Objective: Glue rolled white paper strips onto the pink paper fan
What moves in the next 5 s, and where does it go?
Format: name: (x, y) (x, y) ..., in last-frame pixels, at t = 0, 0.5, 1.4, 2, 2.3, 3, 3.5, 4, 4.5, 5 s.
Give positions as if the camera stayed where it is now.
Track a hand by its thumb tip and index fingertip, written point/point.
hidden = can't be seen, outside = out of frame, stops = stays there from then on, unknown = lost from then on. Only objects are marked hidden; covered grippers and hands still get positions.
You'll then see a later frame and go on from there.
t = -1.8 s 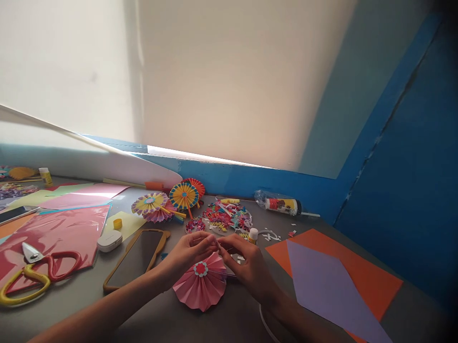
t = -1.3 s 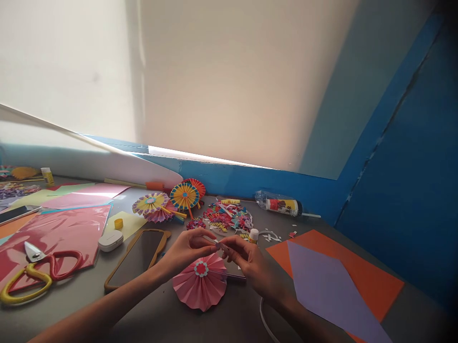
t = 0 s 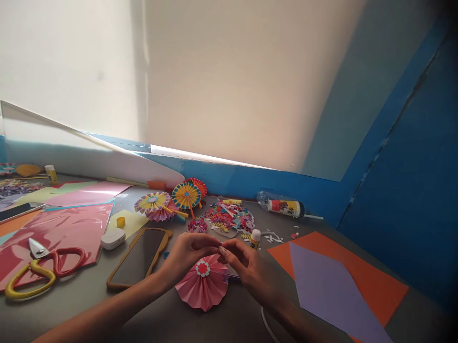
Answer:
left hand: (221, 250)/(223, 247) (221, 250)/(224, 249) (218, 243)/(220, 243) (219, 249)/(219, 240) (219, 249)/(216, 235) (219, 250)/(217, 236) (217, 250)/(216, 236) (216, 242)/(215, 229) (218, 249)/(217, 225) (222, 254)/(226, 253)
right hand: (224, 247)/(220, 251) (224, 248)/(221, 252) (224, 250)/(223, 251) (225, 254)/(220, 248) (226, 258)/(219, 253) (229, 255)/(229, 234) (228, 258)/(230, 234) (235, 247)/(232, 228) (229, 251)/(216, 244) (229, 248)/(218, 245)

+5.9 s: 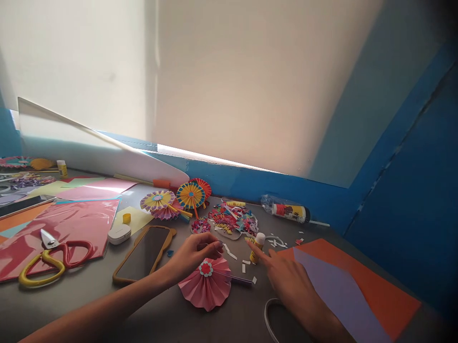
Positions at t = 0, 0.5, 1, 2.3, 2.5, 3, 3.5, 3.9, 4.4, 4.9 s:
yellow glue stick: (257, 248) (265, 233) (249, 244) (249, 247) stops
small rolled white paper strip: (221, 247) (223, 248) (227, 255) stops
left hand: (221, 243)/(223, 250) (224, 246)/(226, 254) (229, 253)/(231, 261) stops
right hand: (286, 272)/(249, 241) (252, 231)/(246, 223) (242, 241)/(234, 245) (239, 246)/(236, 246) (241, 245)/(236, 245) (241, 244)/(238, 244) (240, 246)/(237, 244) stops

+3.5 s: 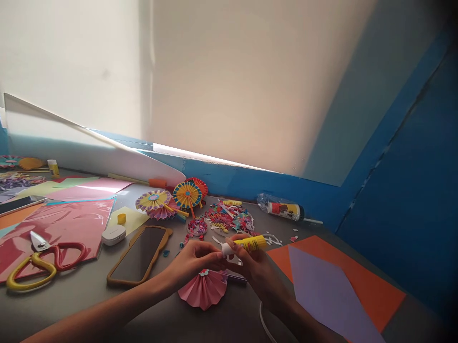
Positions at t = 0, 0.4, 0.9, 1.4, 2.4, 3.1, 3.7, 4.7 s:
yellow glue stick: (245, 245) (244, 247) (244, 247) (245, 247) (255, 250) (250, 263) (246, 273) (245, 246)
small rolled white paper strip: (223, 254) (222, 256) (222, 256) (222, 255) (223, 247) (218, 245) (220, 254) (220, 251)
left hand: (225, 253)/(228, 261) (225, 254)/(228, 263) (225, 256)/(228, 264) (225, 252)/(227, 262) (224, 248)/(224, 258) (219, 239)/(221, 258) (219, 250)/(222, 257) (223, 247)/(223, 254)
right hand: (236, 244)/(233, 243) (234, 245)/(232, 246) (234, 246)/(232, 246) (235, 246)/(234, 246) (236, 249)/(235, 232) (239, 261)/(227, 248) (237, 266)/(220, 255) (239, 245)/(232, 236)

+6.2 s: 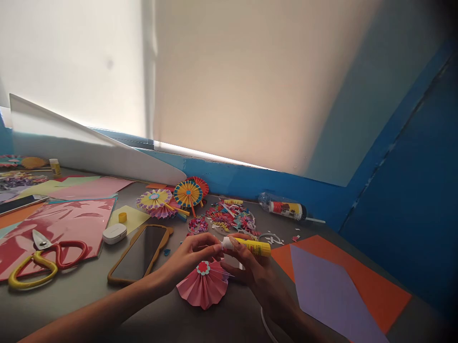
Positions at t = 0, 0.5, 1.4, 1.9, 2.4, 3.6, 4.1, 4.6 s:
yellow glue stick: (248, 247) (254, 246) (253, 238) (258, 241) stops
left hand: (224, 245)/(227, 253) (222, 242)/(226, 251) (218, 250)/(219, 257) (211, 254)/(217, 261) (202, 254)/(215, 264) (218, 275)/(219, 278) (223, 278)/(223, 281) (221, 276)/(222, 282)
right hand: (242, 242)/(234, 236) (246, 240)/(237, 231) (249, 256)/(242, 222) (248, 239)/(244, 230) (230, 258)/(221, 260) (234, 286)/(221, 286) stops

